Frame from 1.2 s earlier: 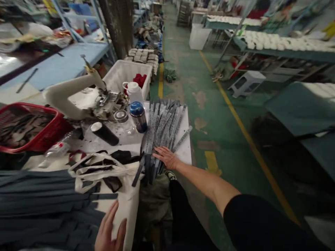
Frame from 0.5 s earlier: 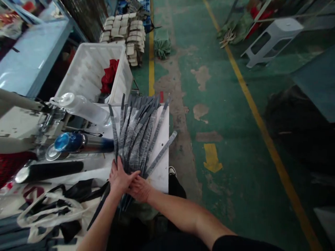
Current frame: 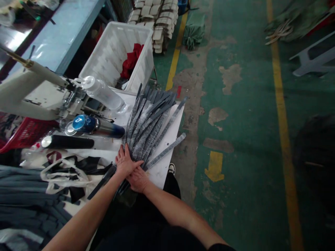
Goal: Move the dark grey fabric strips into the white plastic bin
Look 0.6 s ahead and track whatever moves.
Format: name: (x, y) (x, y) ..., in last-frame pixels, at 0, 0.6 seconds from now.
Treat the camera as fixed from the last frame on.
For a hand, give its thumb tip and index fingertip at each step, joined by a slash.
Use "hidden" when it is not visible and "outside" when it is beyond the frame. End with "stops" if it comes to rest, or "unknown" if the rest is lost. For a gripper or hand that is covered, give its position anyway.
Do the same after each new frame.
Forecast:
right hand: (129, 184)/(120, 175) (136, 189)/(132, 186)

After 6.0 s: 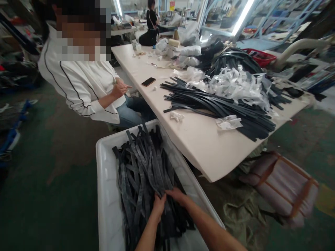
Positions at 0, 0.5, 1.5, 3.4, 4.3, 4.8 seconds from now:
bundle of dark grey fabric strips: (152, 167) (155, 170) (149, 178) (146, 165) (149, 178) (151, 179)
left hand: (166, 186)/(159, 183) (171, 188)/(168, 186) (153, 159)/(148, 150) (143, 172)/(131, 170) (143, 192)/(132, 194) (157, 165)/(156, 162)
right hand: (162, 187)/(161, 183) (174, 186)/(175, 178) (163, 195)/(164, 180) (202, 168)/(199, 153) (201, 165)/(198, 151) (201, 165)/(198, 152)

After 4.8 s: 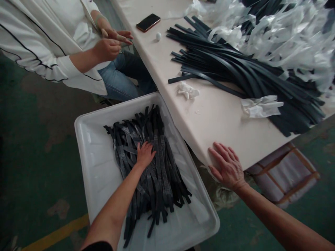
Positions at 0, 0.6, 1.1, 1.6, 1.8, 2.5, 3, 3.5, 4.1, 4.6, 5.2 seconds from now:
bundle of dark grey fabric strips: (147, 167) (149, 164) (147, 154) (145, 147) (145, 147) (150, 165) (149, 153) stops
small crumpled white scrap: (188, 91) (188, 91) (188, 91) (188, 91) (188, 91) (188, 91) (188, 91) (188, 91) (188, 91) (197, 87) (247, 89)
left hand: (154, 151)/(154, 147) (146, 148)/(143, 144) (158, 134)/(154, 131) unknown

